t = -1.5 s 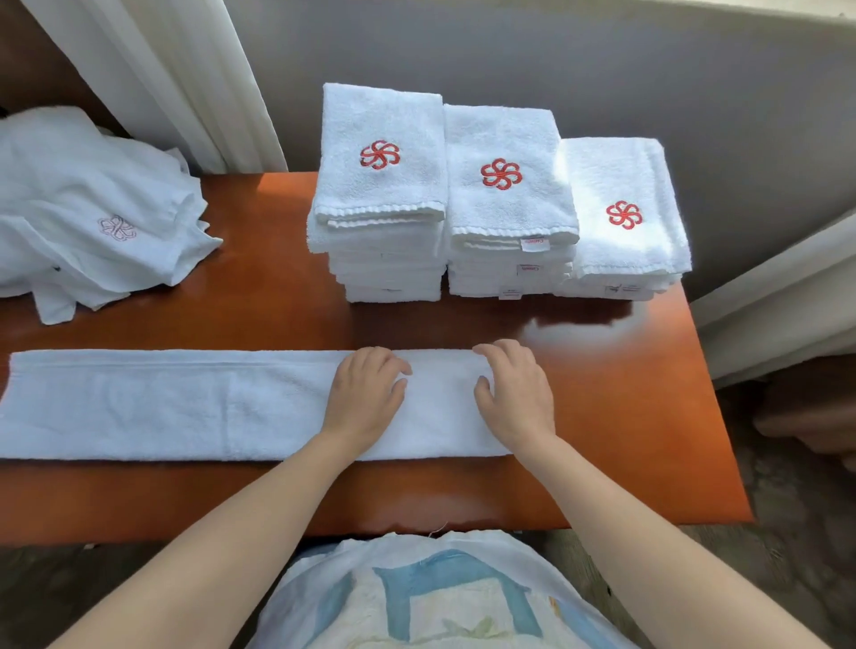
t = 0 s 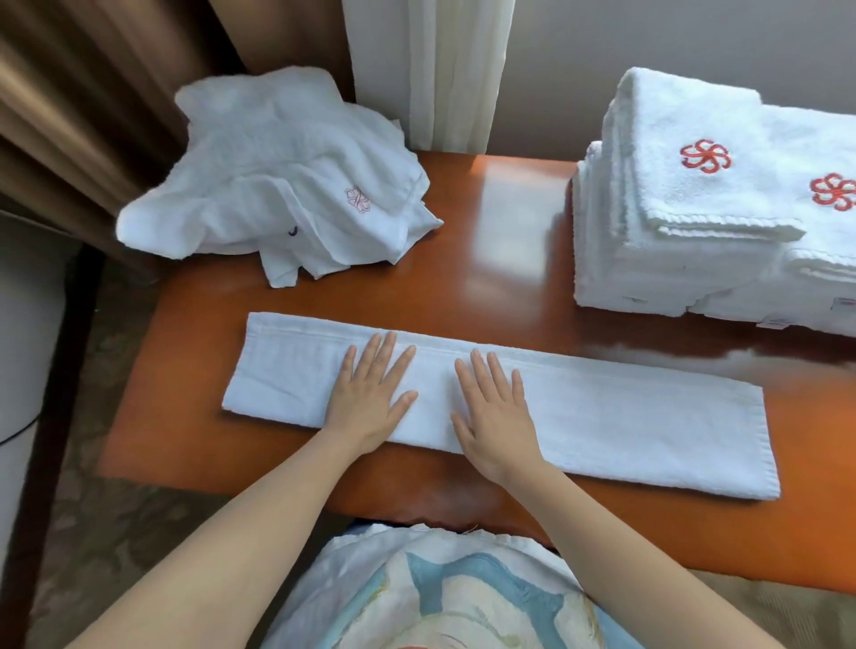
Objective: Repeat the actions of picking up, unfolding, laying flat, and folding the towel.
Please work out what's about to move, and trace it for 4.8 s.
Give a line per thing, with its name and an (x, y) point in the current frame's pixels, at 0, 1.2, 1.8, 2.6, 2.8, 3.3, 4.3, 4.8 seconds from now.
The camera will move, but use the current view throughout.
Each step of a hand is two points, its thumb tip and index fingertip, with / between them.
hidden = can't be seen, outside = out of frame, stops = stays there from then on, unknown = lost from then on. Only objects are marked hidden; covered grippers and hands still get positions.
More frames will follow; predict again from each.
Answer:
white towel with blue flower logo: (502, 404) (506, 405) (523, 417) (593, 418) (594, 417) (579, 413) (548, 411) (548, 411)
left hand: (410, 386)/(405, 340) (288, 361)/(258, 354) (398, 340)/(395, 334) (493, 393)/(513, 368) (469, 387)/(485, 355) (473, 392)/(460, 339) (619, 446)/(618, 390) (693, 452)/(708, 423)
right hand: (458, 405)/(461, 354) (386, 403)/(378, 352) (447, 364)/(436, 359) (531, 402)/(525, 380) (537, 402)/(531, 379) (537, 401)/(539, 373) (685, 434)/(693, 405) (748, 450)/(767, 425)

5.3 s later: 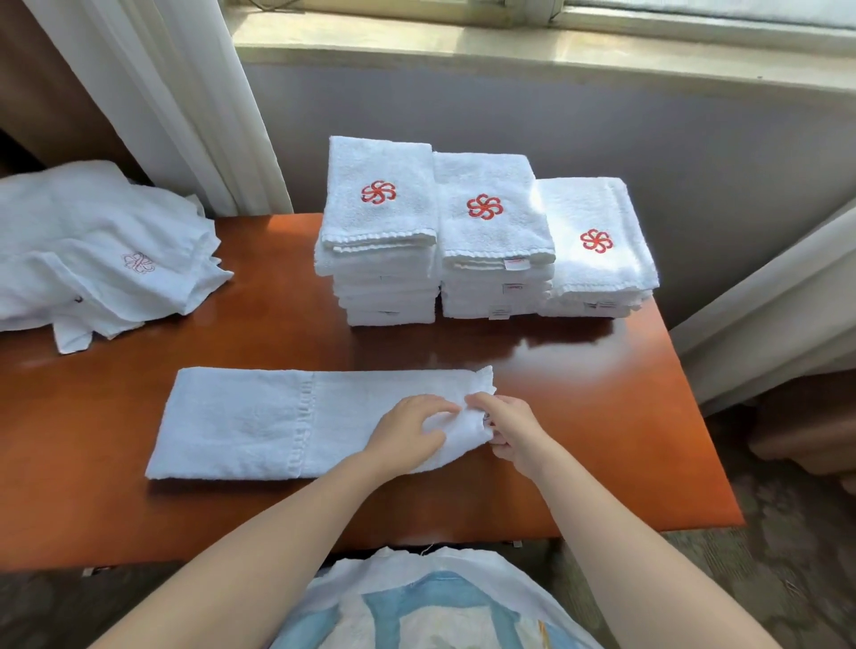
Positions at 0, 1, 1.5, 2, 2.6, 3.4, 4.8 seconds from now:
white towel with blue flower logo: (328, 423) (282, 412) (266, 417) (256, 421) (246, 423) (261, 429) (255, 433)
left hand: (439, 430)/(460, 407) (166, 343)/(211, 355) (119, 364)/(171, 384) (184, 373)/(178, 372) (189, 394)/(209, 367) (210, 473)/(240, 395) (209, 435)/(229, 373)
right hand: (466, 404)/(479, 413) (187, 397)/(205, 359) (133, 433)/(140, 399) (218, 401)/(208, 389) (256, 401)/(256, 372) (272, 409)/(301, 373) (268, 438)/(311, 388)

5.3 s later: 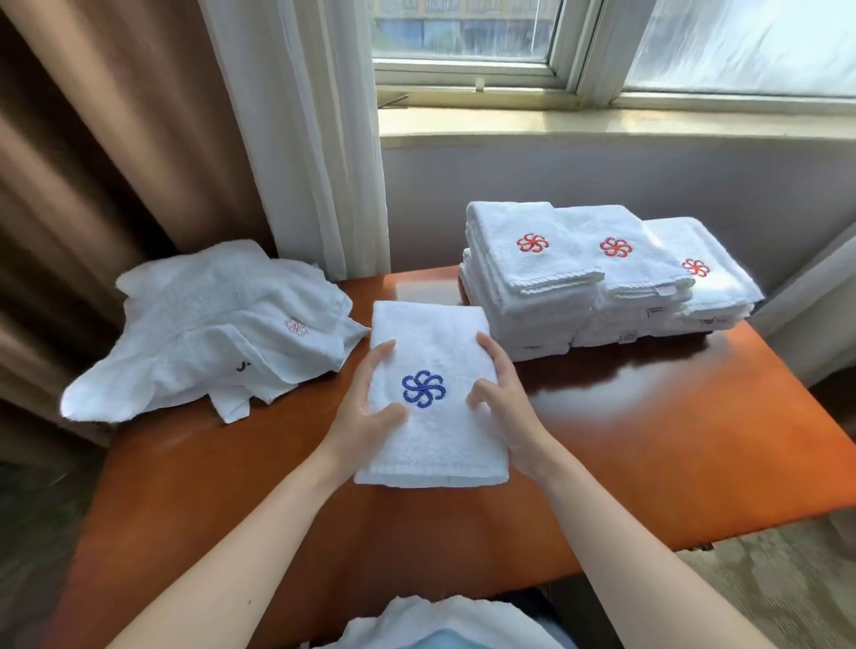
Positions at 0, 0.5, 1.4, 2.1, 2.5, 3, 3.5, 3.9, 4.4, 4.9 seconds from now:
white towel with blue flower logo: (431, 395) (525, 283) (784, 225) (711, 248) (703, 252) (722, 245) (722, 245) (722, 245) hidden hidden
left hand: (406, 412)/(399, 346) (492, 306)/(473, 250) (731, 241)/(724, 210) (684, 260)/(675, 237) (687, 266)/(668, 235) (694, 250)/(678, 219) (618, 251)/(598, 207) (496, 309)/(465, 262) (305, 371)/(280, 327) (208, 370)/(194, 327)
right hand: (471, 400)/(470, 337) (561, 291)/(549, 226) (820, 225)/(787, 187) (731, 256)/(712, 223) (725, 257)/(712, 227) (726, 257)/(720, 228) (675, 237)/(657, 199) (551, 271)/(524, 227) (377, 331)/(342, 296) (276, 352)/(254, 318)

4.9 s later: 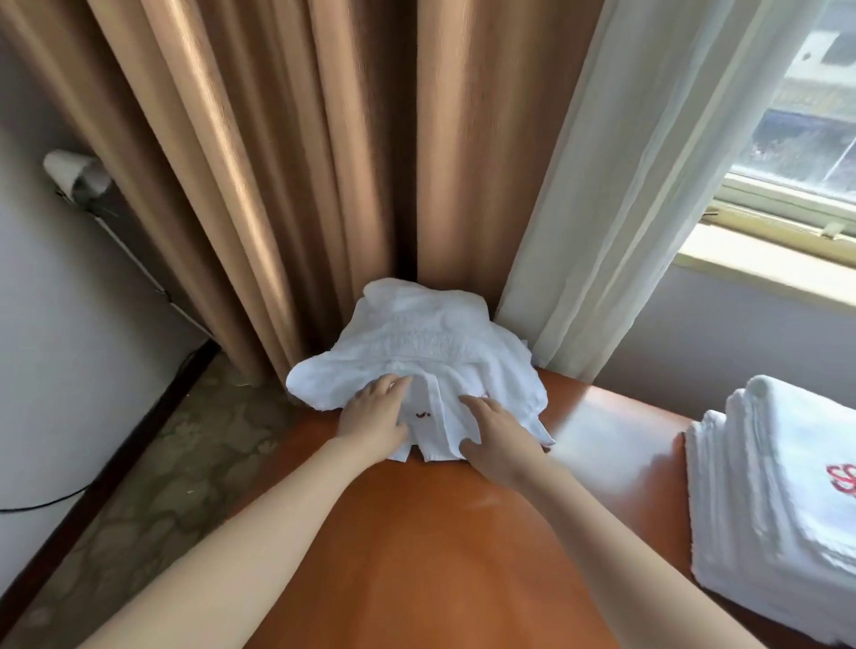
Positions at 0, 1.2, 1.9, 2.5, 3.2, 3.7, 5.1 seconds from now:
white towel with red flower logo: (421, 364) (424, 398) (426, 399) (425, 403) (435, 404) (495, 475) (578, 558)
left hand: (400, 416)/(407, 369) (381, 423)/(376, 440) (395, 422)/(376, 432) (404, 430)/(398, 425) (529, 438)/(525, 441) (619, 469)/(611, 495) outside
right hand: (467, 439)/(461, 391) (468, 429)/(464, 402) (488, 414)/(472, 423) (477, 396)/(479, 399) (538, 338)/(531, 329) (712, 457)/(664, 409) outside

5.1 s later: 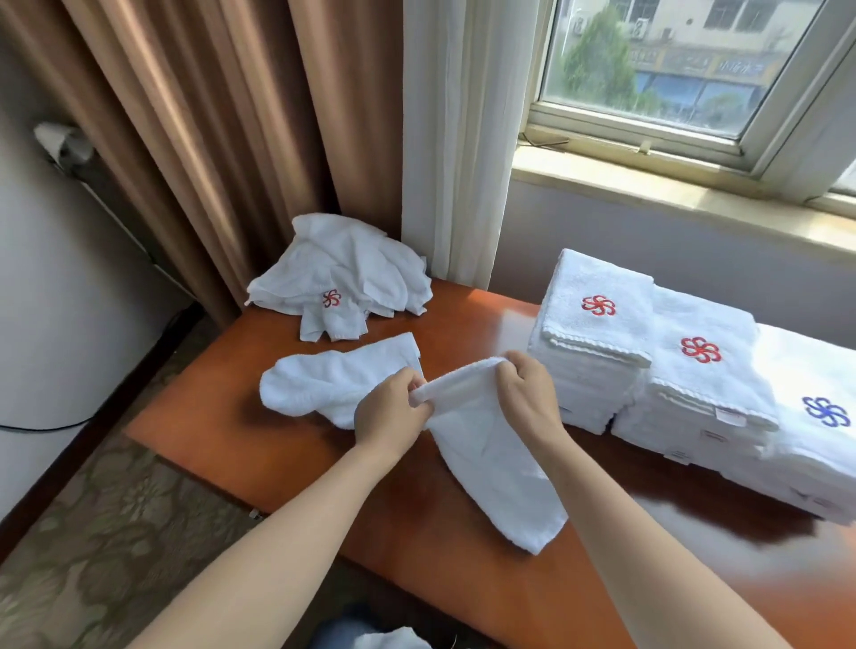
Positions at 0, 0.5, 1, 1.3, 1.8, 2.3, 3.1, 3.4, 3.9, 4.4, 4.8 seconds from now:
white towel with red flower logo: (448, 408) (375, 378) (389, 389) (357, 386) (334, 331) (333, 436) (334, 435) (357, 435) (426, 471) (463, 491) (466, 499)
left hand: (424, 399)/(422, 399) (422, 265)/(407, 291) (341, 325)/(334, 330) (308, 314)/(309, 327) (212, 213)/(250, 218) (275, 451)/(269, 441) (496, 446)/(505, 441) (539, 466)/(547, 464) (612, 471)/(620, 463) (633, 517)/(661, 509) (594, 524)/(621, 510)
right hand: (508, 370)/(508, 380) (404, 312)/(396, 290) (456, 281)/(457, 293) (487, 297)/(479, 300) (449, 279)/(459, 274) (378, 515)/(380, 505) (552, 498)/(559, 486) (578, 498)/(596, 510) (692, 515)/(675, 496) (716, 577)/(723, 551) (640, 595)/(647, 571)

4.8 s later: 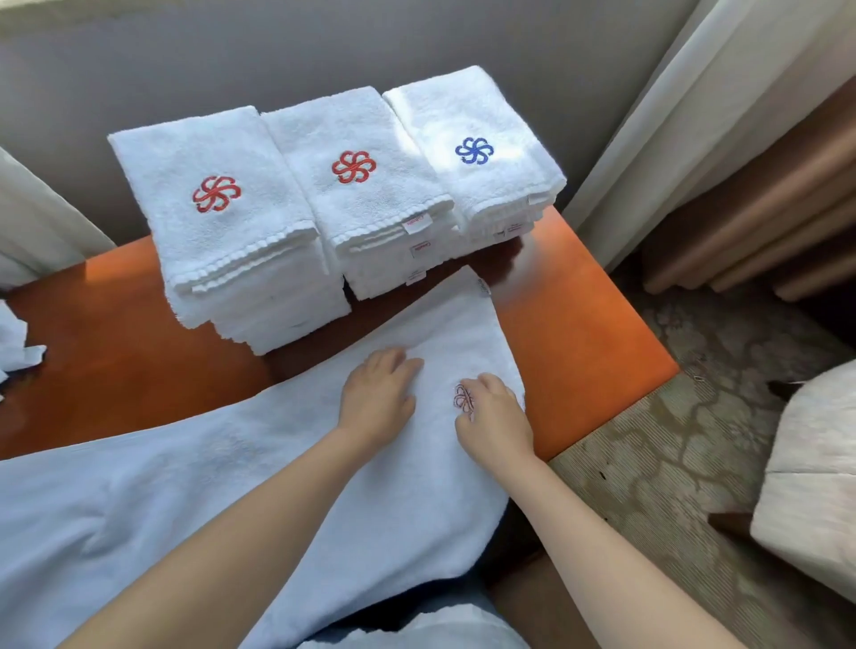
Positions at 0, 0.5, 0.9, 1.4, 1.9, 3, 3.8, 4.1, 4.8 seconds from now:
white towel with red flower logo: (294, 495) (282, 499) (299, 496) (296, 496) (279, 486) (274, 476) (323, 430) (325, 425) (329, 437)
left hand: (407, 391)/(416, 356) (354, 336)/(354, 324) (356, 372)/(353, 354) (330, 357)/(330, 350) (309, 341)/(314, 331) (389, 396)/(393, 386) (511, 325)/(497, 296) (510, 323)/(503, 311) (509, 320)/(504, 310)
right hand: (468, 409)/(461, 383) (447, 345)/(441, 328) (411, 337)/(388, 322) (447, 350)/(428, 334) (454, 293)/(461, 293) (494, 374)/(485, 359) (534, 323)/(533, 294) (521, 329)/(518, 304) (528, 314)/(526, 293)

